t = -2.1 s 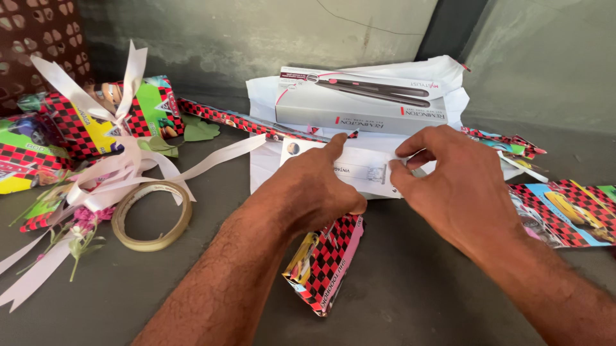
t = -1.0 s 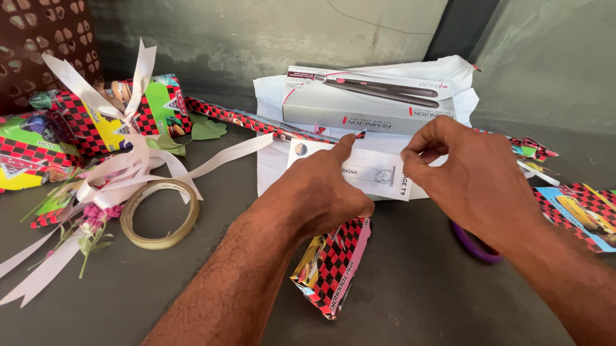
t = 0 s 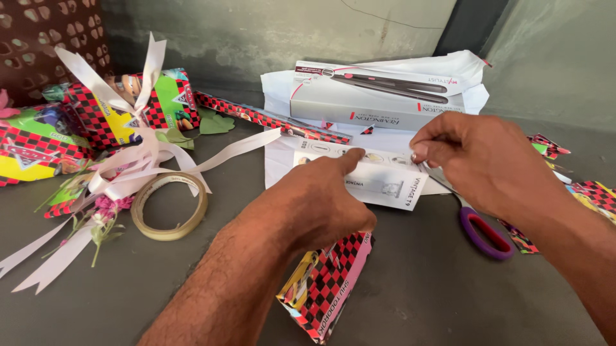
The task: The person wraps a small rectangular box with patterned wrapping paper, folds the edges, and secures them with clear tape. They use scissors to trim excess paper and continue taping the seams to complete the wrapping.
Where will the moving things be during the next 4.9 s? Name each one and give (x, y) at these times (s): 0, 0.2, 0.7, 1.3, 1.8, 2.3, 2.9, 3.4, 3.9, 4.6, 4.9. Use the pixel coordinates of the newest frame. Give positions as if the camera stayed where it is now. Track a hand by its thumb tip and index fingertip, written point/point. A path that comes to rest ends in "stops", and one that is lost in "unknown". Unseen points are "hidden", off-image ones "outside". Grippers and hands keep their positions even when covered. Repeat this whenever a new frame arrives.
small box wrapped in red checkered paper: (327, 274) (325, 280) (329, 279) (391, 199) (393, 202) (387, 202) stops
white Vintage T9 box: (360, 175) (361, 179) (435, 195) stops
small piece of clear tape: (417, 159) (412, 154) (435, 122) (430, 115) (419, 127) (414, 144) (414, 147) hidden hidden hidden hidden
left hand: (359, 226)/(350, 155) (352, 235)/(352, 161) (364, 234)/(353, 150) (411, 164)/(388, 115) (415, 167)/(411, 123) (407, 167)/(383, 138) (405, 170)/(389, 154) (406, 166)/(387, 151) (397, 166)/(381, 154) (395, 159)/(384, 155) (397, 157)/(385, 155)
right hand: (425, 148)/(427, 152) (423, 135)/(426, 147) (455, 111)/(438, 117) (452, 121)/(453, 118) (443, 127)/(436, 122) (440, 146)/(435, 137) (440, 143)/(424, 136) (422, 182)/(421, 140) (417, 188)/(413, 142) (416, 175)/(415, 146) (419, 160)/(416, 147)

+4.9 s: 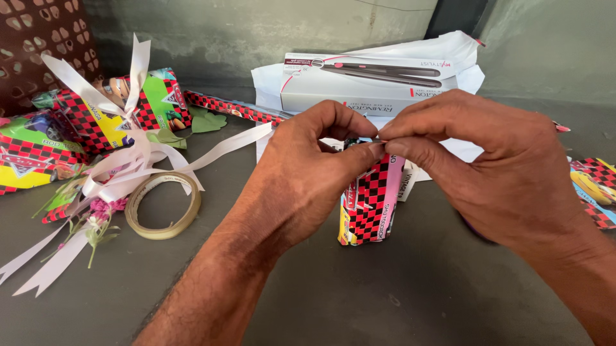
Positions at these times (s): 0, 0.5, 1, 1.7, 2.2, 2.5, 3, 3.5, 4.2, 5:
small box wrapped in red checkered paper: (370, 192) (368, 195) (367, 194) (377, 193) (379, 194) (383, 197) (374, 194) (374, 193) (368, 191) (366, 189)
left hand: (376, 145)/(367, 144) (377, 147)/(368, 146) (372, 148)/(365, 142) (389, 160)/(367, 148) (396, 172)/(372, 154) (393, 173)/(368, 152) (386, 168)/(368, 132) (390, 167)/(373, 137) (378, 157)/(376, 144) (370, 156)/(369, 136)
right hand: (399, 147)/(394, 134) (398, 162)/(391, 136) (396, 162)/(394, 146) (412, 113)/(410, 109) (414, 111)/(415, 109) (428, 100)/(423, 99) (420, 113)/(418, 112) (413, 122)/(414, 116) (406, 155)/(411, 150) (407, 173)/(409, 163)

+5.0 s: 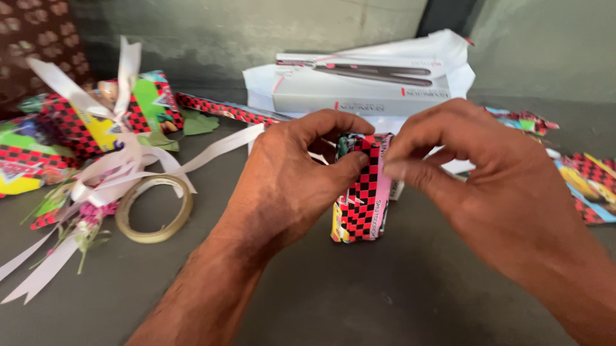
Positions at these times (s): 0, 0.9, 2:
left hand: (365, 155)/(364, 136) (368, 156)/(361, 129) (367, 130)/(368, 129)
right hand: (402, 172)/(403, 162) (388, 136)/(389, 128) (384, 166)/(380, 151)

